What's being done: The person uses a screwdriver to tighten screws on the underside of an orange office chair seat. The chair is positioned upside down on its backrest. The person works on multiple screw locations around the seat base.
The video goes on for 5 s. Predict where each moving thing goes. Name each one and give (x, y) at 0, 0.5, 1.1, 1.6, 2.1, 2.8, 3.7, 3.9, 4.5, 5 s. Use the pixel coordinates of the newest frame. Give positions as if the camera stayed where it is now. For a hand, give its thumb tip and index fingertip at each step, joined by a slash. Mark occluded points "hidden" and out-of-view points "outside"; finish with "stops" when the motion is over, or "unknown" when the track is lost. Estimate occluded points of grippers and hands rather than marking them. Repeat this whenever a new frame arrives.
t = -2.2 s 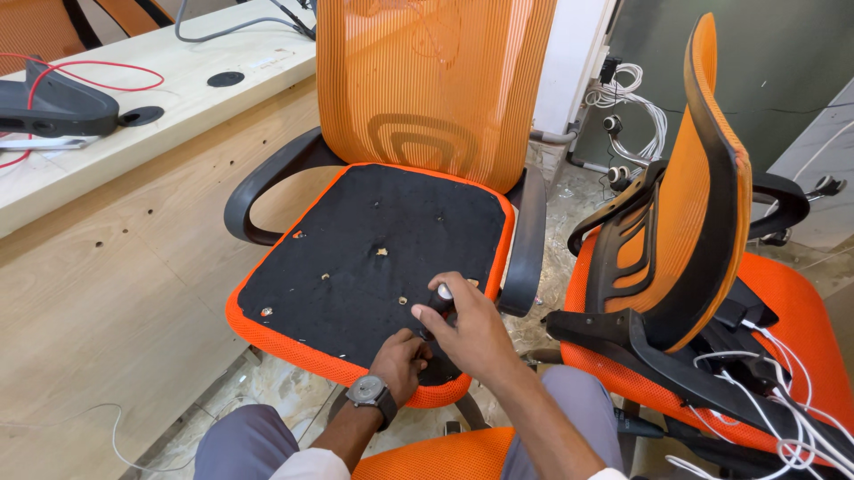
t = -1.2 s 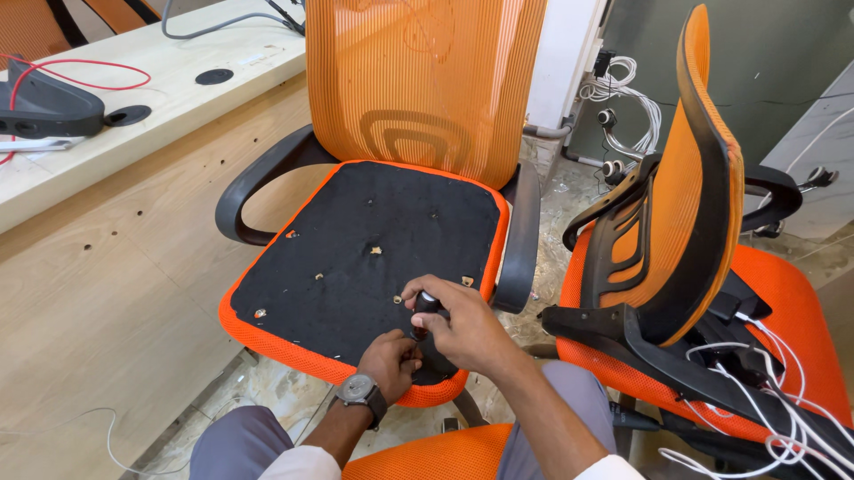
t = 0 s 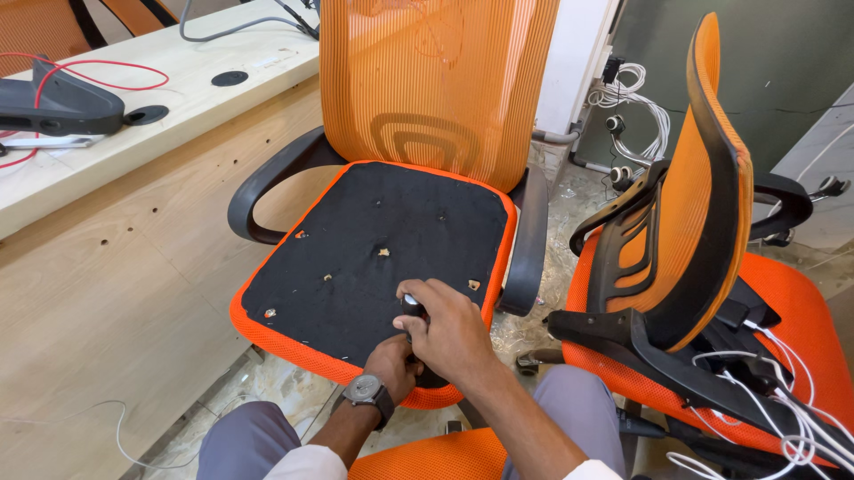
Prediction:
black-handled screwdriver: (414, 320) (411, 321) (420, 317) (420, 318) (422, 316) (416, 322) (411, 309) (410, 306) (542, 261) (543, 268)
orange seat cushion with black underside: (380, 269) (380, 269) (380, 269) (380, 269) (380, 269) (380, 269) (380, 269) (380, 269) (396, 255) (409, 243)
orange mesh-back office chair: (419, 151) (419, 151) (419, 151) (419, 151) (419, 151) (419, 151) (419, 151) (419, 151) (428, 153) (445, 148)
left hand: (412, 364)/(414, 363) (414, 364)/(416, 359) (416, 358)/(416, 355) (414, 365)/(417, 360) (421, 365)/(414, 359) (419, 362)/(418, 358) (423, 354)/(413, 351) (434, 368)/(431, 356) (420, 398)/(446, 326) (421, 371)/(455, 308)
right hand: (398, 321)/(403, 293) (402, 325)/(395, 303) (407, 316)/(403, 266) (395, 306)/(424, 299) (398, 317)/(421, 294) (406, 326)/(414, 305) (393, 328)/(409, 310) (398, 311)/(407, 288) (527, 224)/(538, 241) (519, 235)/(539, 236)

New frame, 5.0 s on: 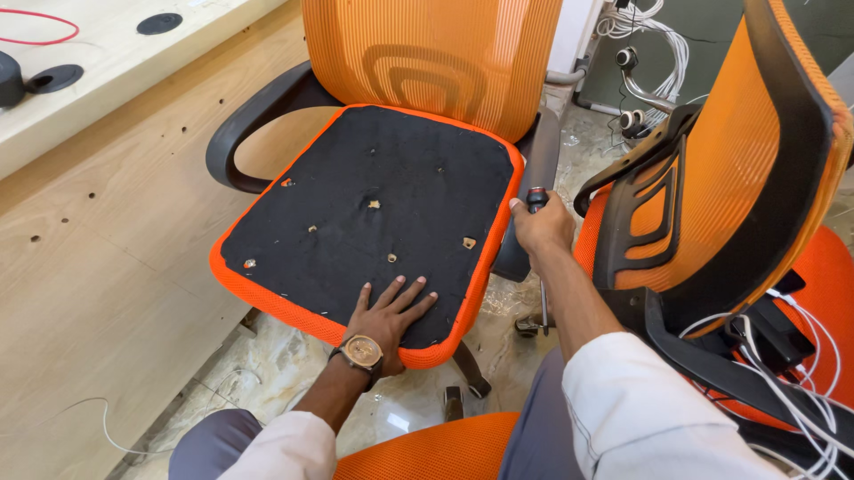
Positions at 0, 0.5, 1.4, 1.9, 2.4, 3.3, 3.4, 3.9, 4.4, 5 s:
black-handled screwdriver: (539, 240) (523, 261) (483, 262) (473, 269) (437, 234) (385, 248) (385, 249) (435, 253) (431, 248) (546, 180)
orange seat cushion with black underside: (372, 224) (380, 225) (397, 175) (374, 185) (371, 219) (380, 210) (381, 211) (372, 216) (366, 214) (402, 177)
orange mesh-back office chair: (418, 99) (434, 102) (488, 76) (472, 97) (446, 102) (446, 102) (446, 102) (446, 102) (446, 102) (457, 68)
left hand: (402, 363)/(438, 291) (375, 378)/(410, 286) (405, 248)/(405, 243) (435, 278)/(415, 230) (451, 293)/(450, 289) (340, 310)/(329, 296) (335, 300)/(283, 278) (330, 308)/(324, 302) (338, 306)/(332, 306) (335, 289)/(336, 283)
right hand: (510, 203)/(533, 203) (506, 216)/(524, 218) (472, 223)/(504, 216) (450, 229)/(462, 233) (414, 221)/(426, 188) (369, 229)/(386, 208) (368, 233)/(385, 211) (425, 257)/(437, 235) (438, 251)/(436, 235) (510, 194)/(530, 169)

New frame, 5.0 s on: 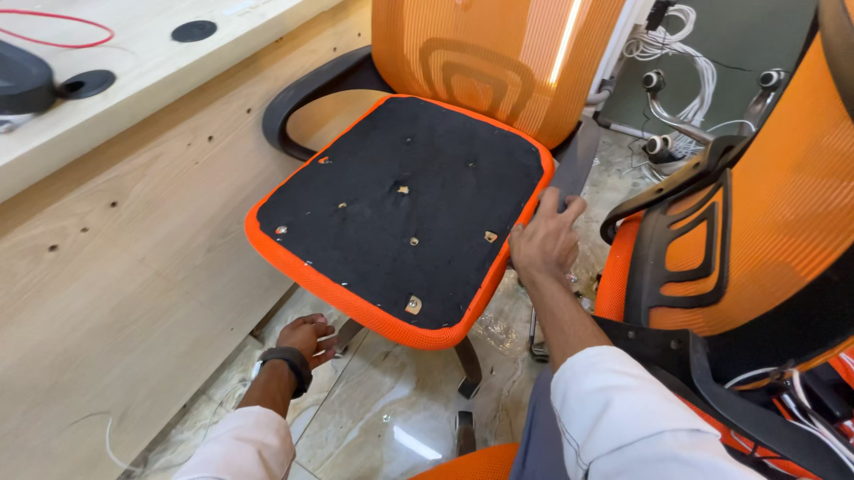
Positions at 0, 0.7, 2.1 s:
black-handled screwdriver: (560, 213) hidden (470, 353)
orange seat cushion with black underside: (400, 208) (400, 208) (394, 239)
orange mesh-back office chair: (467, 93) (398, 52) (398, 52)
left hand: (325, 325)/(325, 318) (294, 279)/(299, 274) (290, 268)/(300, 285)
right hand: (520, 228)/(543, 201) (418, 218)/(437, 195) (361, 373)/(349, 290)

